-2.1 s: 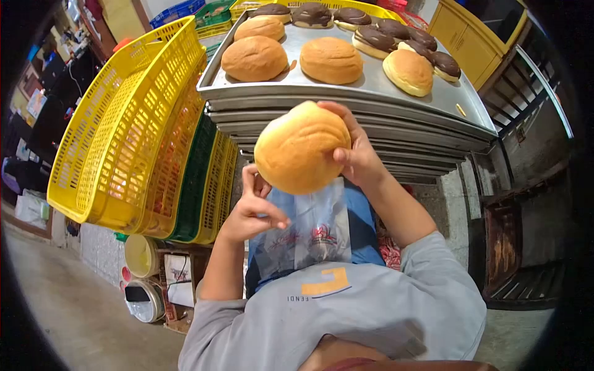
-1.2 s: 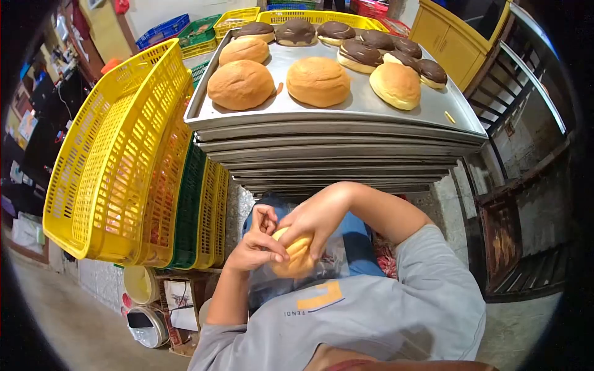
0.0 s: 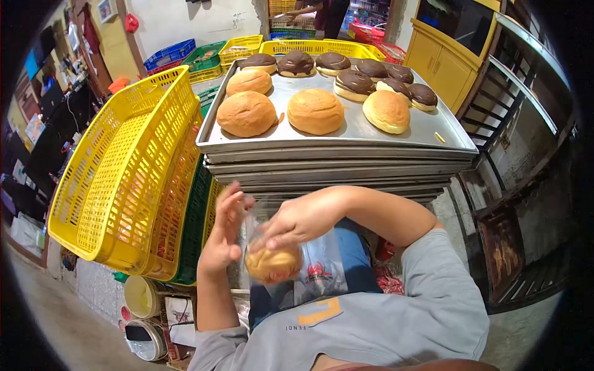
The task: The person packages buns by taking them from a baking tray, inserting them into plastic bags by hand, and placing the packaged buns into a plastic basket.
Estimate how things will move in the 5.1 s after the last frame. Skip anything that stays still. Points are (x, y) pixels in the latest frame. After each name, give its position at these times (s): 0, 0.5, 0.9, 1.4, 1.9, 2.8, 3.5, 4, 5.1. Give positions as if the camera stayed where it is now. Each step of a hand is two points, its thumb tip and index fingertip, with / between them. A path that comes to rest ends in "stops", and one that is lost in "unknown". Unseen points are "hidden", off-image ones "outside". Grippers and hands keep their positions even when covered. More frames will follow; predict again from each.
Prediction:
golden bun: (273, 261) (252, 257) (257, 264) (261, 270) (256, 272) (268, 244) (288, 238) (286, 232) (244, 252)
clear printed plastic bag: (272, 249) (245, 245) (254, 251) (254, 260) (255, 266) (269, 248) (289, 242) (286, 236) (243, 254)
left hand: (258, 256)/(243, 199) (241, 264)/(229, 217) (210, 236)/(235, 234) (232, 249)/(234, 244) (246, 252)/(254, 249) (246, 254)/(248, 254) (264, 244)/(271, 251) (261, 240)/(269, 246) (232, 247)/(236, 233)
right hand: (271, 255)/(264, 255) (283, 225)/(259, 174) (289, 217)/(262, 223) (275, 252)/(247, 233) (256, 256)/(244, 237) (385, 217)/(388, 211) (392, 253)/(396, 254) (387, 263)/(390, 266) (265, 287)/(242, 262)

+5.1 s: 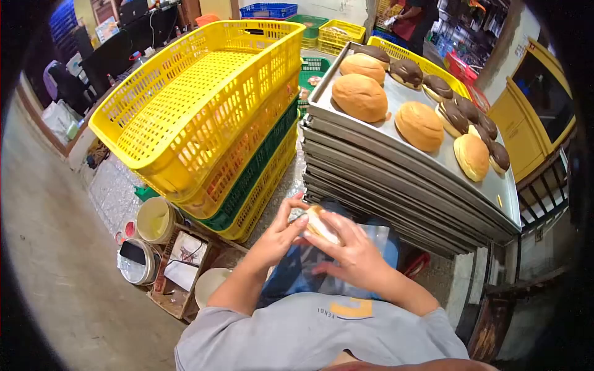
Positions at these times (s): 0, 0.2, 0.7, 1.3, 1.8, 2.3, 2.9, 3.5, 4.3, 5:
golden bun: (320, 227) (318, 235) (219, 29) (213, 88) (213, 88) (213, 88) hidden hidden hidden hidden
clear printed plastic bag: (318, 228) (318, 237) (217, 31) (213, 88) (213, 88) (213, 88) hidden hidden hidden hidden
clear printed plastic bag: (371, 241) (371, 241) (371, 241) (371, 241) (371, 241) (371, 241) (353, 257) (362, 251) (340, 244) (341, 234)
yellow plastic basket: (200, 93) (200, 93) (181, 99) (175, 111) (172, 110) (180, 94) (210, 83) stops
left hand: (304, 216)/(309, 204) (251, 219)/(249, 195) (133, 156)/(137, 161) (133, 166)/(140, 163) (133, 165)/(141, 163) (134, 169)/(141, 167) (255, 200)/(241, 180) (351, 235)/(356, 229) (334, 223)/(325, 222) (341, 222)/(335, 218)
right hand: (317, 269)/(312, 236) (324, 232)/(322, 200) (204, 22)/(224, 3) (196, 111)/(191, 102) (214, 96)/(213, 83) (189, 86)/(191, 71) (355, 227)/(355, 222) (364, 234)/(365, 230) (439, 160)/(411, 145) (348, 45)/(357, 51)

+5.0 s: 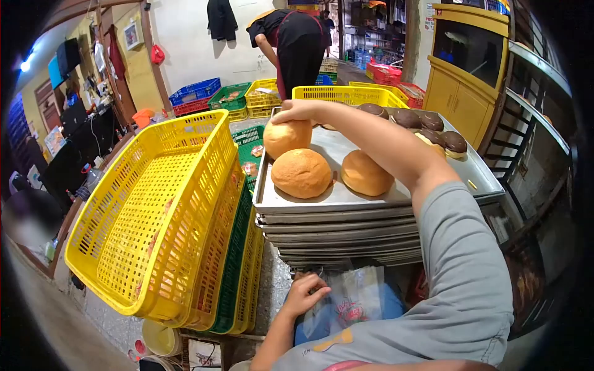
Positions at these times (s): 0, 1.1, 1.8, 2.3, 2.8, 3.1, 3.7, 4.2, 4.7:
golden bun: (287, 135) (377, 268) (384, 289) (392, 314) (381, 331) (360, 348) (355, 315) (328, 316) (326, 321)
clear printed plastic bag: (334, 301) (377, 340) (397, 342) (406, 343) (401, 341) (381, 348) (365, 309) (334, 314) (333, 317)
left hand: (330, 290)/(323, 289) (364, 338)/(360, 328) (383, 334)/(379, 328) (396, 346)/(398, 338) (406, 340)/(404, 327) (409, 342)/(402, 320) (349, 336)/(338, 287) (315, 328)/(297, 281) (283, 308)/(295, 303)
right hand: (271, 123)/(282, 122) (408, 268)/(377, 217) (411, 305)/(391, 258) (417, 327)/(390, 322) (416, 323)/(398, 322) (394, 327)/(382, 324) (375, 306)/(342, 297) (353, 288)/(324, 268) (362, 289)/(336, 283)

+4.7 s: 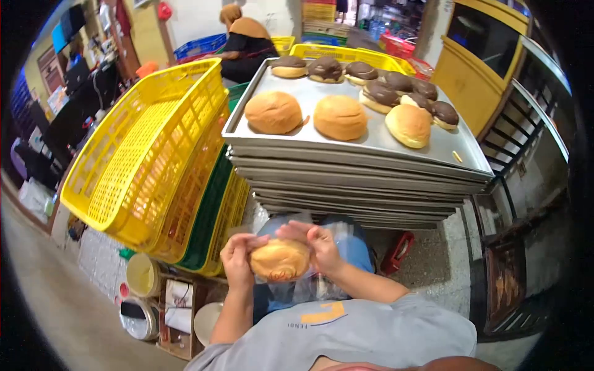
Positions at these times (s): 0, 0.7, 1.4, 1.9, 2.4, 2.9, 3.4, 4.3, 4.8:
golden bun: (279, 260) (277, 261) (268, 268) (277, 233) (286, 247) (290, 242) (293, 247) (258, 245) (152, 85)
clear printed plastic bag: (279, 252) (275, 250) (268, 262) (277, 237) (285, 250) (289, 245) (292, 250) (258, 248) (151, 86)
yellow plastic basket: (144, 147) (144, 147) (144, 147) (144, 147) (144, 147) (144, 147) (144, 147) (144, 147) (124, 163)
left hand: (237, 237)/(251, 236) (242, 238)/(258, 238) (260, 251)/(267, 246) (272, 256)/(272, 254) (267, 252)/(271, 243) (275, 242)/(270, 230) (275, 251)/(281, 252) (163, 243)/(155, 223) (108, 219)/(112, 225)
right hand: (314, 229)/(291, 220) (288, 247)/(263, 224) (268, 258)/(262, 234) (282, 259)/(280, 249) (402, 238)/(406, 239) (389, 263)/(391, 266) (388, 249)/(387, 252) (266, 247)/(260, 215) (145, 82)/(152, 61)

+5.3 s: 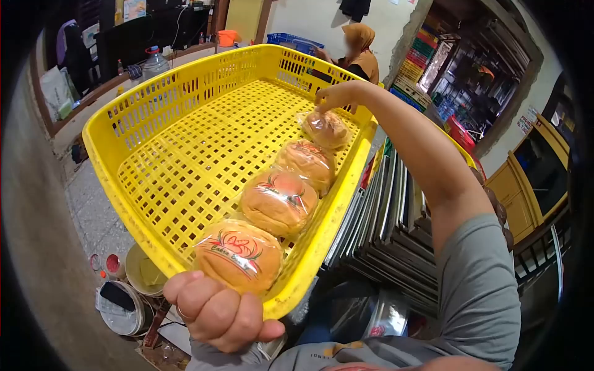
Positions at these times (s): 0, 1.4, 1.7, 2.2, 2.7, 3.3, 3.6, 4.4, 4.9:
pale golden bun: (495, 252) (495, 252) (495, 252) (495, 252) (489, 246) (517, 245) (401, 279) (388, 321) (368, 296)
clear printed plastic bag: (388, 317) (377, 335) (385, 337) (380, 329) (366, 325) (364, 327) (356, 333) (348, 346) (354, 345)
yellow plastic basket: (223, 167) (286, 149) stops
left hand: (289, 324)/(253, 296) (410, 320)/(410, 299) (397, 312)/(404, 309) (392, 325)/(382, 327) (393, 308)/(385, 308) (392, 315)/(389, 311) (377, 323)/(377, 319) (385, 331)/(381, 327) (370, 307)/(376, 291)
right hand: (315, 113)/(316, 103) (409, 311)/(411, 307) (419, 316)/(418, 313) (455, 337)/(452, 336) (506, 232)/(495, 239) (530, 261)/(519, 243) (438, 293)/(429, 256) (406, 336)/(386, 325) (439, 274)/(419, 261)

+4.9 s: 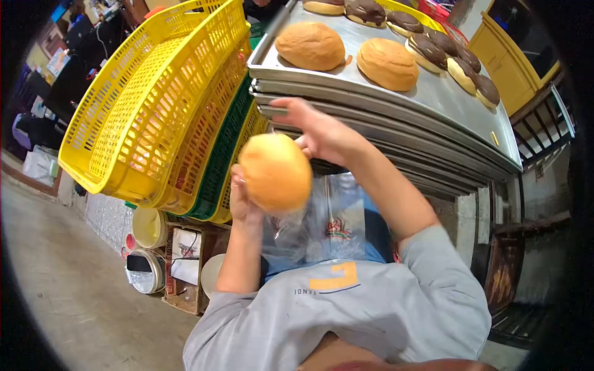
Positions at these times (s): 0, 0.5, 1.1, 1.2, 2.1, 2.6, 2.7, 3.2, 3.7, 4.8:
pale golden bun: (275, 173) (275, 148) (287, 157) (287, 157) (283, 157) (297, 165) (298, 165) (313, 177) (322, 179) (323, 263)
clear printed plastic bag: (283, 232) (296, 226) (305, 231) (305, 232) (314, 239) (322, 244) (326, 243) (327, 257) (336, 254) (337, 263)
left hand: (235, 178)/(250, 161) (232, 161)/(256, 136) (239, 168)/(269, 142) (241, 169)/(271, 143) (245, 171)/(275, 149) (257, 179)/(284, 152) (248, 174)/(267, 157) (258, 188)/(271, 186) (256, 186)/(277, 186) (296, 310)/(269, 266)
right hand: (291, 119)/(275, 115) (309, 178)/(313, 166) (326, 186)/(330, 179) (324, 188)/(327, 180) (323, 200)/(330, 180) (329, 214)/(339, 203) (339, 197)/(350, 193) (355, 196)/(364, 194) (363, 183)/(372, 182) (421, 284)/(425, 258)

